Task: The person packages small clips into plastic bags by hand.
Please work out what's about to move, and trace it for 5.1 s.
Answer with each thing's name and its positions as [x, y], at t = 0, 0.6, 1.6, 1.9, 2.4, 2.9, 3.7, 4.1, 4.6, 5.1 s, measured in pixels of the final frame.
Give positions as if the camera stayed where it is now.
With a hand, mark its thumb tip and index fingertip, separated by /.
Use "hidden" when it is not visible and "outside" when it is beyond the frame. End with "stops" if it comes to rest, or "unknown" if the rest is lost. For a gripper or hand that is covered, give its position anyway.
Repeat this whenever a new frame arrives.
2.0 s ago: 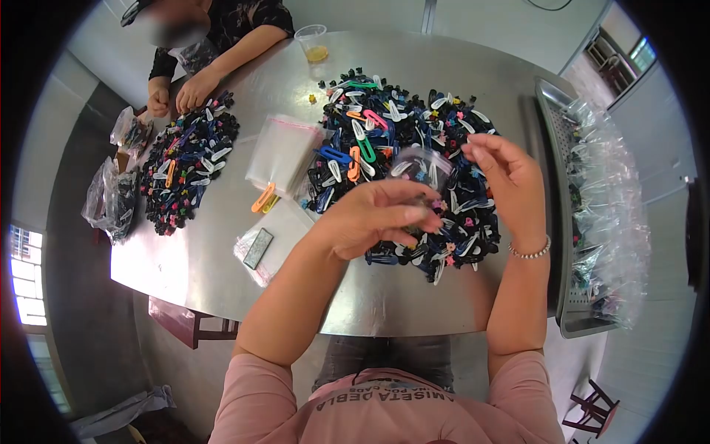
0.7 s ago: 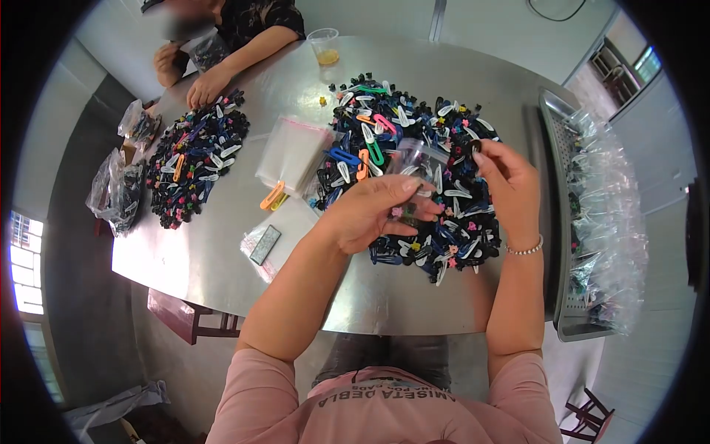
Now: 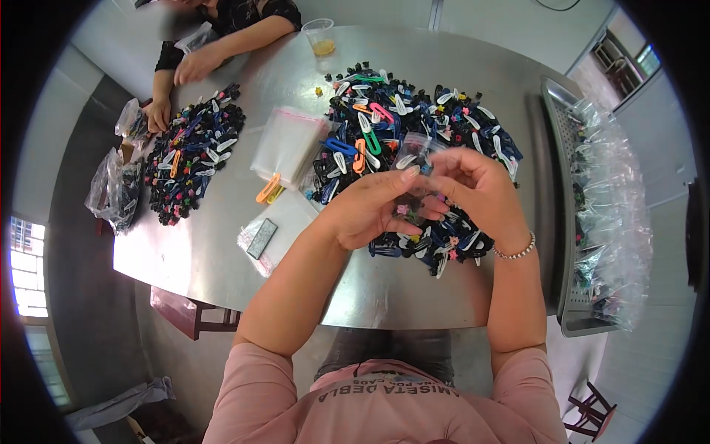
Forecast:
clear plastic bag: [417, 178] [529, 141] hidden hidden hidden hidden hidden hidden hidden hidden
clear plastic bag: hidden hidden hidden hidden hidden [282, 237] [284, 236] [275, 239] [266, 224] [372, 210]
left hand: [411, 167]/[437, 184] [427, 189]/[438, 189] [423, 221]/[417, 206] [313, 270]/[302, 252] [306, 265]/[293, 249] [294, 256]/[290, 243] [260, 231]/[263, 239] [251, 227]/[260, 238] [229, 206]/[245, 210] [341, 181]/[359, 180]
right hand: [441, 173]/[436, 164] [551, 155]/[550, 155] [484, 270]/[489, 252] [485, 272]/[487, 258] [485, 278]/[486, 266] [483, 277]/[485, 267] [484, 278]/[485, 267] [484, 277]/[485, 267] [483, 279]/[487, 264] [409, 254]/[382, 248]

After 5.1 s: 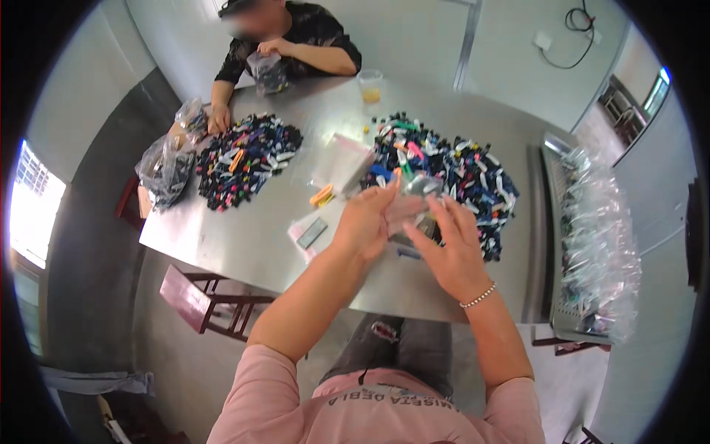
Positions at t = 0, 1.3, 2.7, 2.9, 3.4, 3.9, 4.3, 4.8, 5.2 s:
clear plastic bag: [410, 205] [435, 220] [429, 220] [430, 222] [447, 237] [447, 232] [438, 221] [422, 187] [424, 186]
left hand: [391, 186]/[402, 187] [430, 200]/[429, 210] [438, 232]/[460, 205] [438, 242]/[459, 219] [438, 265]/[462, 249] [434, 266]/[464, 241] [435, 250]/[454, 233] [430, 212]/[436, 194] [430, 210]/[435, 193]
right hand: [433, 238]/[418, 226] [466, 214]/[446, 198] [436, 215]/[434, 213] [437, 219]/[440, 215] [431, 246]/[431, 244] [419, 258]/[418, 244] [442, 249]/[438, 230] [492, 277]/[504, 248] [458, 231]/[469, 205]

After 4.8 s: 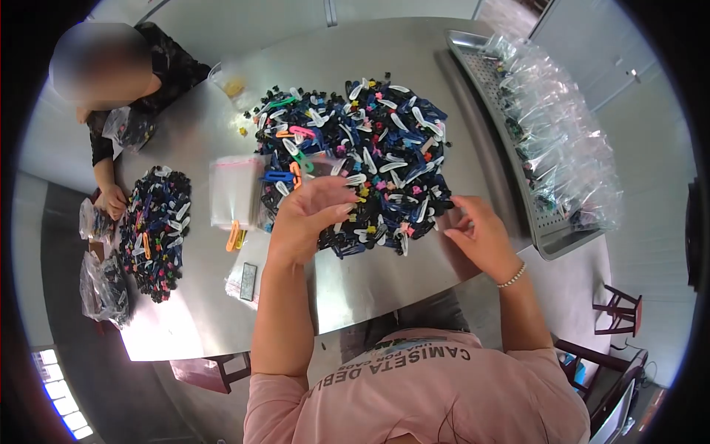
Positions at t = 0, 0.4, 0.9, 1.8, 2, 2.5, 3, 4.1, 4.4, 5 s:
clear plastic bag: [323, 183] [325, 181] [310, 180] [354, 193] [350, 193] [314, 177] [320, 179] [325, 179] [330, 179] [339, 184]
small black clip: hidden hidden hidden hidden hidden hidden hidden hidden [387, 172] [386, 138]
left hand: [347, 210]/[345, 180] [345, 208]/[342, 181] [329, 198]/[327, 177] [369, 219]/[371, 198] [366, 216]/[366, 199] [332, 194]/[338, 180] [333, 195]/[341, 183] [336, 197]/[343, 183] [341, 200]/[348, 186] [351, 204]/[355, 190]
right hand: [452, 233]/[453, 197] [391, 203]/[391, 168] [360, 142]/[352, 138] [364, 166]/[353, 156] [360, 177]/[349, 164] [420, 184]/[418, 173] [416, 171]/[415, 166] [400, 178]/[394, 164] [395, 182]/[391, 169] [390, 149]/[375, 135]

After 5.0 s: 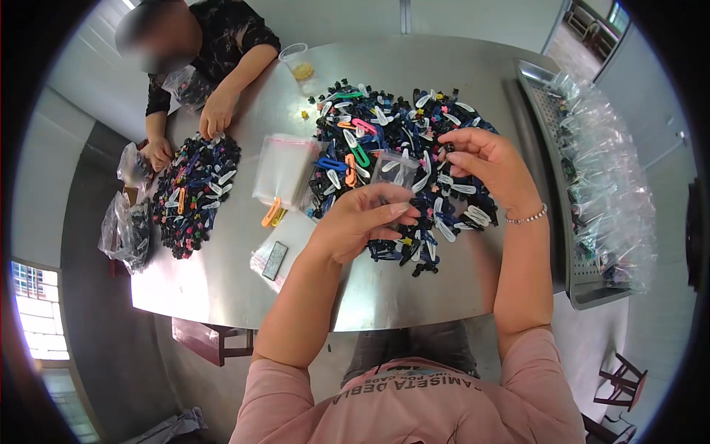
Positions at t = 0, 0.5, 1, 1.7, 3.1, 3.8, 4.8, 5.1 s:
clear plastic bag: [394, 183] [397, 184] [430, 157] [611, 263] hidden hidden hidden hidden
clear plastic bag: hidden hidden hidden hidden [293, 250] [294, 252] [388, 227] [408, 163]
left hand: [401, 205]/[408, 194] [390, 188]/[415, 196] [399, 195]/[417, 199] [418, 226]/[430, 209] [301, 271]/[299, 261] [283, 260]/[278, 266] [341, 215]/[363, 190] [436, 209]/[381, 138]
right hand: [451, 159]/[439, 142] [433, 167]/[424, 143] [448, 152]/[452, 153] [626, 268]/[623, 263] [454, 287]/[453, 279] [455, 289]/[452, 283] [417, 219]/[414, 211] [414, 156]/[433, 162]

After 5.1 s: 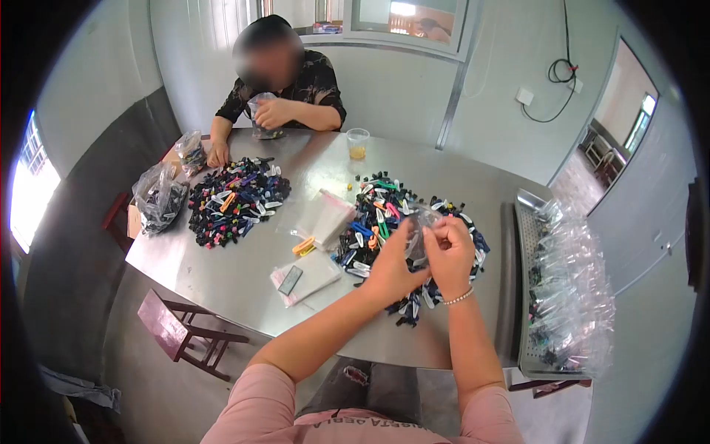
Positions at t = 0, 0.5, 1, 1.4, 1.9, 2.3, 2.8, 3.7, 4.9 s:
clear plastic bag: [420, 236] [417, 250] [412, 242] [404, 241] [411, 246] [420, 251] [422, 255] [422, 253] [418, 260]
left hand: [430, 271]/[409, 217] [424, 278]/[419, 236] [422, 278]/[422, 241] [407, 240]/[419, 243] [411, 256]/[420, 262] [415, 259]/[422, 259] [416, 260]/[424, 255] [410, 252]/[417, 236] [415, 269]/[409, 263]
right hand: [426, 232]/[436, 239] [422, 246]/[429, 255] [418, 250]/[417, 250] [422, 249]/[414, 243] [420, 249]/[418, 234] [426, 255]/[429, 247] [435, 253]/[435, 248] [429, 253]/[427, 258] [433, 261]/[429, 260]

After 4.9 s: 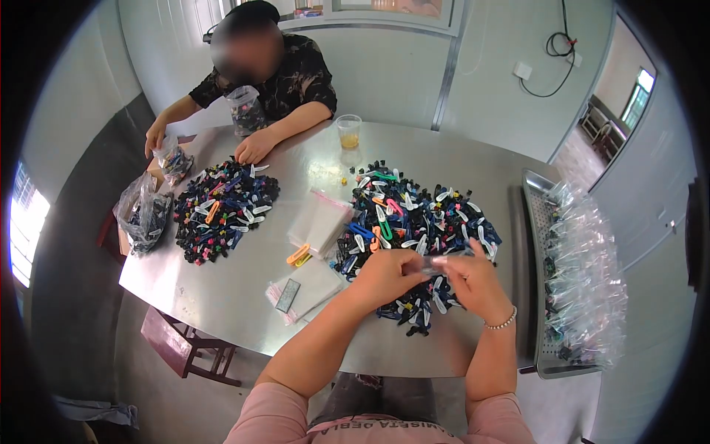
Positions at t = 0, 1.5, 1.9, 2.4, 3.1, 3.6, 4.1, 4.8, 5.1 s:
clear plastic bag: [428, 266] [435, 272] [411, 245] [413, 244] [421, 250] [421, 248] [426, 259] [420, 246] [416, 242]
small black clip: hidden hidden hidden hidden [457, 285] [459, 239] [439, 251] hidden hidden
left hand: [424, 277]/[417, 269] [428, 307]/[440, 283] [419, 273]/[421, 253] [422, 270]/[421, 253] [428, 280]/[428, 262] [427, 276]/[426, 263] [432, 289]/[436, 274] [426, 273]/[427, 261] [424, 266]/[425, 258]
right hand: [445, 269]/[440, 267] [424, 296]/[425, 291] [474, 263]/[474, 254] [485, 264]/[487, 258] [454, 288]/[460, 283] [458, 232]/[459, 230] [439, 264]/[439, 247] [477, 252]/[477, 250] [453, 283]/[458, 279]

